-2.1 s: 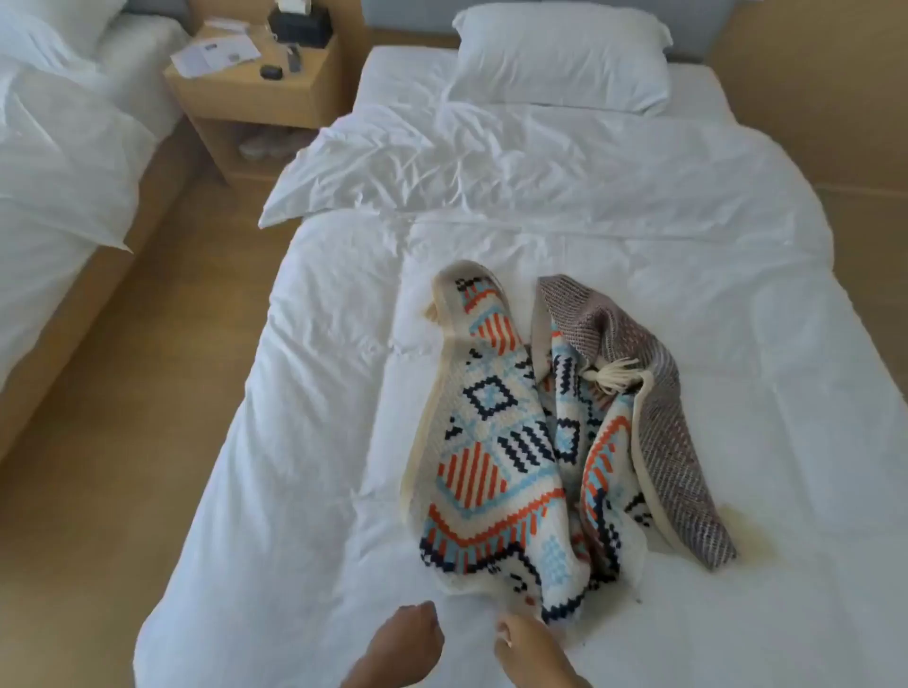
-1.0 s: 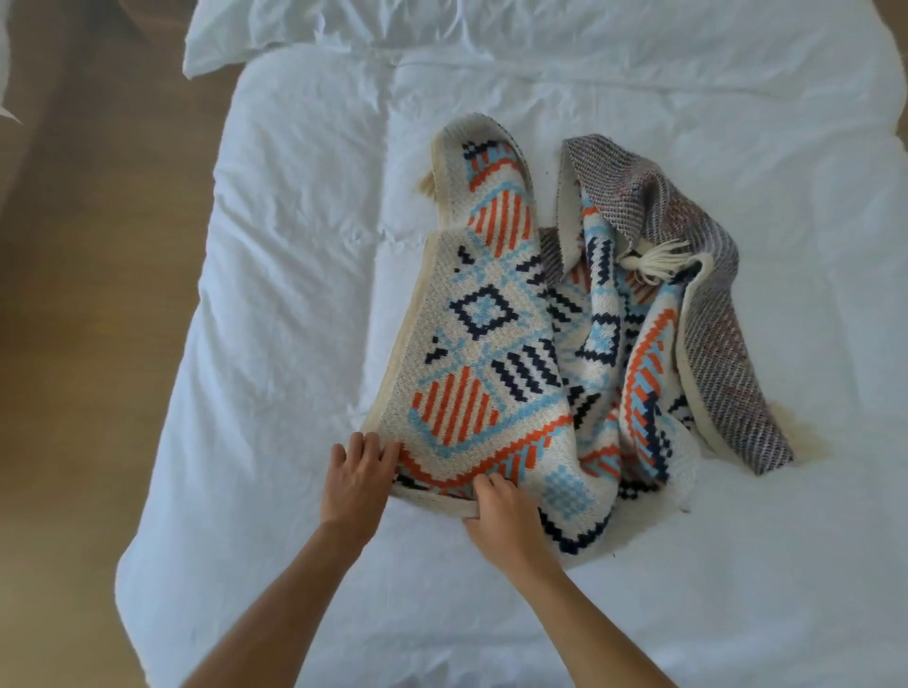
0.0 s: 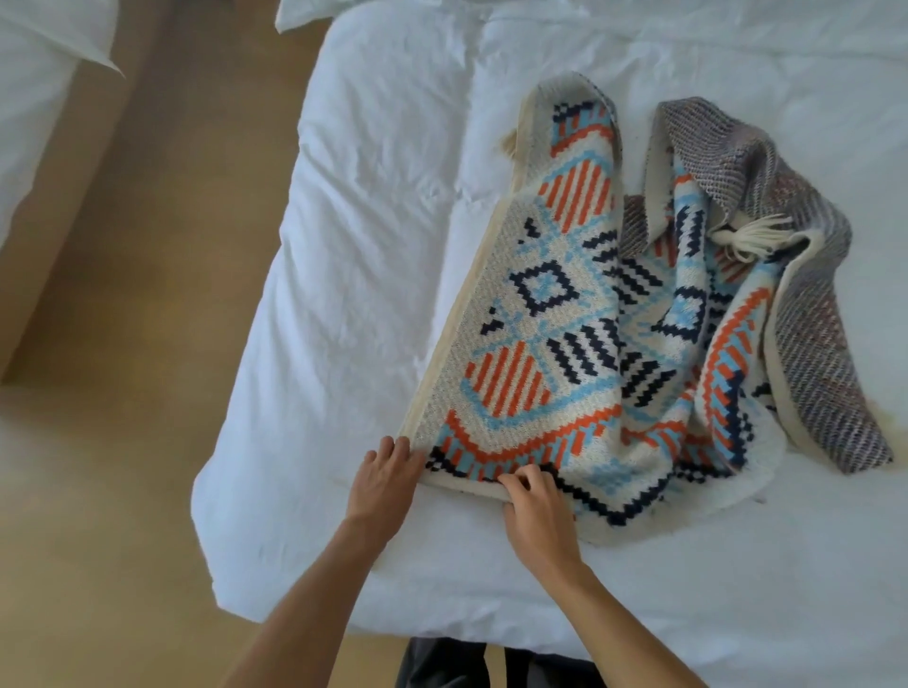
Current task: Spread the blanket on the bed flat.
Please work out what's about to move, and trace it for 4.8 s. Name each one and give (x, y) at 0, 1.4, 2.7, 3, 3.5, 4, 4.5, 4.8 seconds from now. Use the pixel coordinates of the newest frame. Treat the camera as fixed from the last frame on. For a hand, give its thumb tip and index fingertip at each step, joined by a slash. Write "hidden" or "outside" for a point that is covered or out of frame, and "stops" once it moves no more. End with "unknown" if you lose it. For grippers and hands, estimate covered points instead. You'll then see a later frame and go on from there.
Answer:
patterned knit blanket with tassels: (631, 312) (622, 345) (700, 345) (697, 346) (732, 363) (775, 375) (828, 367) (848, 367)
left hand: (405, 479)/(421, 451) (539, 510)/(531, 502) (658, 504)/(656, 466) (695, 516)/(701, 476) (709, 554)/(711, 520) (810, 577)/(817, 535) outside/(907, 545) outside
right hand: (509, 498)/(502, 474) (647, 503)/(627, 478) (891, 547)/(888, 537) (840, 545)/(817, 509) (890, 581)/(871, 562) outside outside outside

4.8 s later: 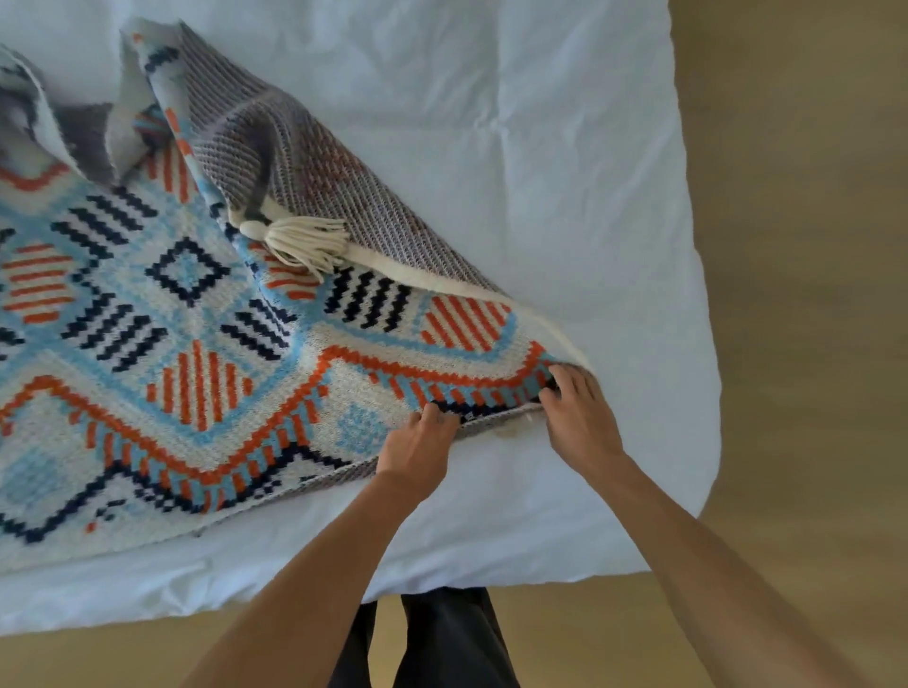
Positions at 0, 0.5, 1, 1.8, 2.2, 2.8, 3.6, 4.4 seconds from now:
patterned knit blanket with tassels: (199, 281) (221, 276) (247, 286) (231, 290) (193, 282) (173, 264) (256, 201) (288, 192)
left hand: (432, 435)/(447, 417) (473, 425)/(494, 389) (471, 438)/(480, 420) (497, 492)/(499, 467) (413, 423)/(414, 408) (274, 240)/(283, 193) (418, 105)/(442, 38) (414, 22)/(416, 21)
right hand: (563, 420)/(560, 402) (569, 416)/(553, 409) (648, 451)/(631, 441) (618, 490)/(597, 476) (517, 426)/(503, 408) (415, 307)/(409, 292) (585, 185)/(574, 176) (537, 55)/(537, 42)

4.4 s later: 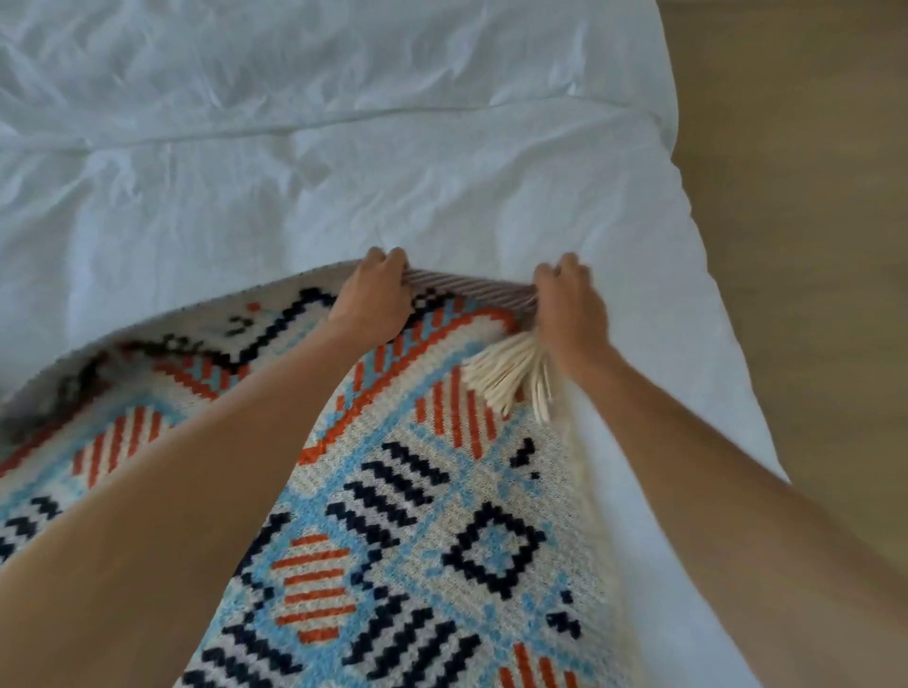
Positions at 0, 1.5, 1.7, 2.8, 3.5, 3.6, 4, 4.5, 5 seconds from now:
patterned knit blanket with tassels: (248, 496) (177, 587) (177, 587) (177, 587) (84, 548) (88, 547) (29, 569) (78, 521) (145, 600)
left hand: (399, 274)/(401, 269) (457, 354)/(450, 312) (399, 415)/(406, 384) outside outside outside outside outside outside
right hand: (547, 290)/(545, 273) (505, 370)/(513, 338) (488, 413)/(495, 388) outside outside outside outside outside outside

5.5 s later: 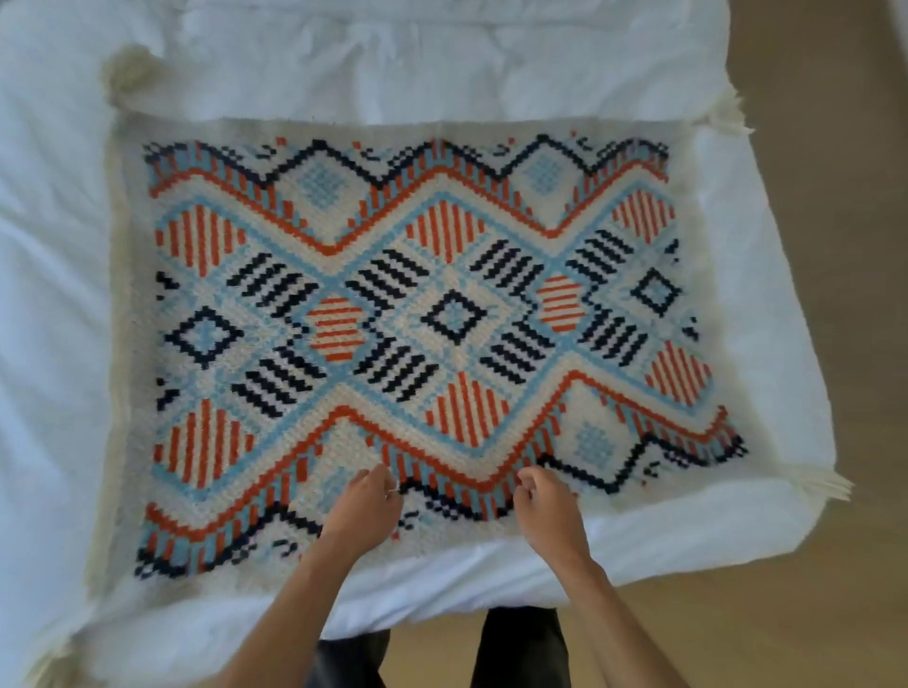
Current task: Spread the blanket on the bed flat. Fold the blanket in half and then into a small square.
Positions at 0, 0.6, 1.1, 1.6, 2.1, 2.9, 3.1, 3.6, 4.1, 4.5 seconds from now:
patterned knit blanket with tassels: (447, 319) (447, 319) (467, 319) (449, 316) (428, 319) (395, 349) (378, 344) (332, 353) (330, 359) (320, 362)
left hand: (391, 488)/(390, 497) (680, 461)/(685, 466) (717, 435)/(710, 444) (694, 351)/(676, 347) (506, 345)/(515, 361) (336, 379)/(343, 394) (290, 382)/(297, 397) (156, 403)/(151, 423) (124, 417)/(129, 429) (127, 574)/(119, 574)
right hand: (518, 482)/(516, 470) (768, 463)/(757, 447) (760, 434)/(761, 431) (679, 470)/(674, 464) (536, 492)/(535, 497) (355, 537)/(361, 543) (292, 551)/(298, 556) (124, 572)/(131, 571) (90, 588)/(102, 559) (146, 572)/(148, 555)

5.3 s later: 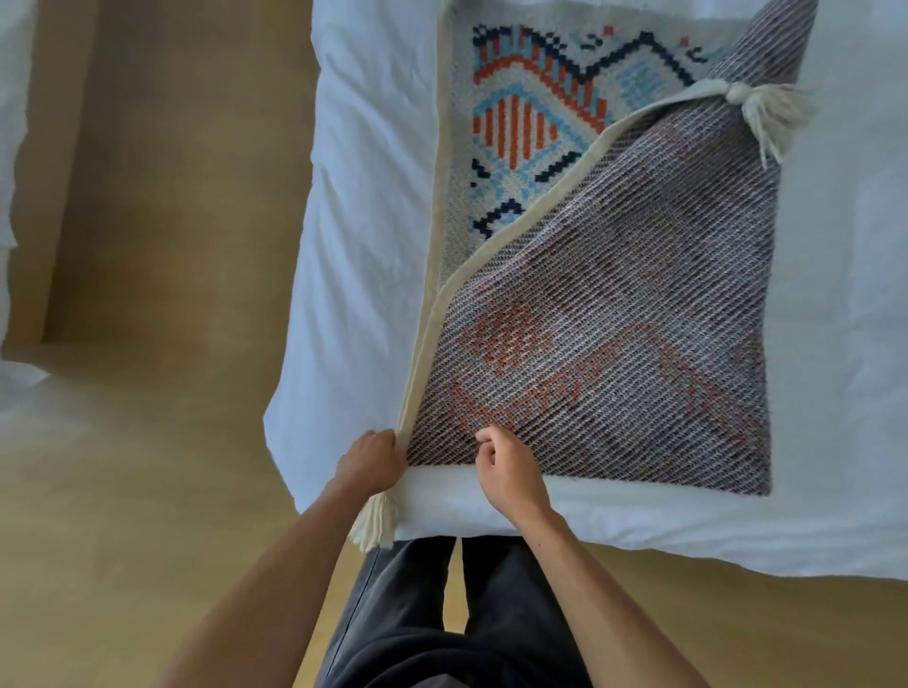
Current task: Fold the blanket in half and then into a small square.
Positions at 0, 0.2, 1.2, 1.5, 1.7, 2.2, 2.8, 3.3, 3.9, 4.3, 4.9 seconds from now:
patterned knit blanket with tassels: (617, 262) (603, 267) (603, 267) (603, 267) (603, 267) (603, 267) (603, 267) (601, 247) (595, 266) stops
left hand: (393, 449)/(391, 455) (370, 459)/(369, 445) (8, 377)/(16, 388) (17, 307)/(27, 316) (49, 221)/(59, 232) (181, 2)/(193, 20) outside (638, 62)/(659, 86) (618, 49)/(641, 64) outside outside/(477, 2)
right hand: (486, 443)/(476, 435) (490, 447)/(481, 437) (162, 421)/(175, 433) (172, 390)/(150, 410) (220, 329)/(205, 346) (331, 203)/(322, 212) (437, 112)/(420, 110) (524, 164)/(554, 180) (550, 199)/(562, 206) (442, 166)/(458, 157) (436, 188)/(450, 172)

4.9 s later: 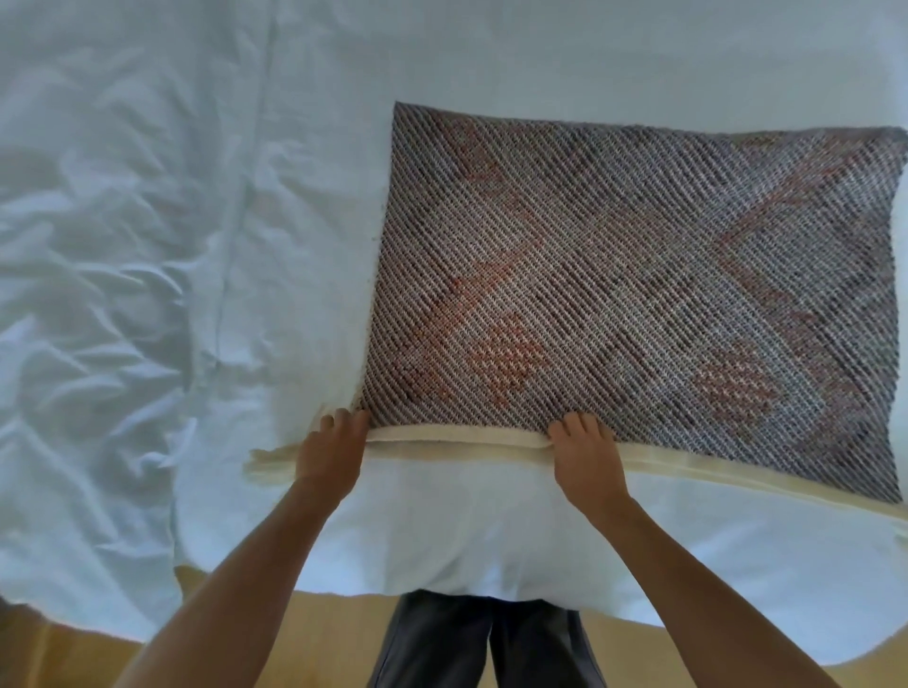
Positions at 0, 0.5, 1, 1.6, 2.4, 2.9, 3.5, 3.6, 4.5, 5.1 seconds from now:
patterned knit blanket with tassels: (631, 291) (621, 295) (612, 296) (585, 297) (601, 308) (618, 292) (548, 291) (536, 291) (504, 294) (507, 291)
left hand: (348, 442)/(359, 413) (325, 474)/(345, 446) (377, 460)/(395, 434) (615, 458)/(621, 431) (775, 460)/(757, 458) outside/(855, 311) (570, 256)/(546, 257) (521, 258)/(506, 266) (386, 264)/(380, 276) (388, 448)/(368, 410)
right hand: (580, 465)/(567, 450) (568, 480)/(553, 464) (594, 495)/(578, 473) (842, 541)/(829, 502) (899, 483)/(902, 463) (830, 469)/(824, 434) (575, 441)/(575, 427) (523, 438)/(525, 425) (364, 413)/(370, 399) (424, 423)/(419, 407)

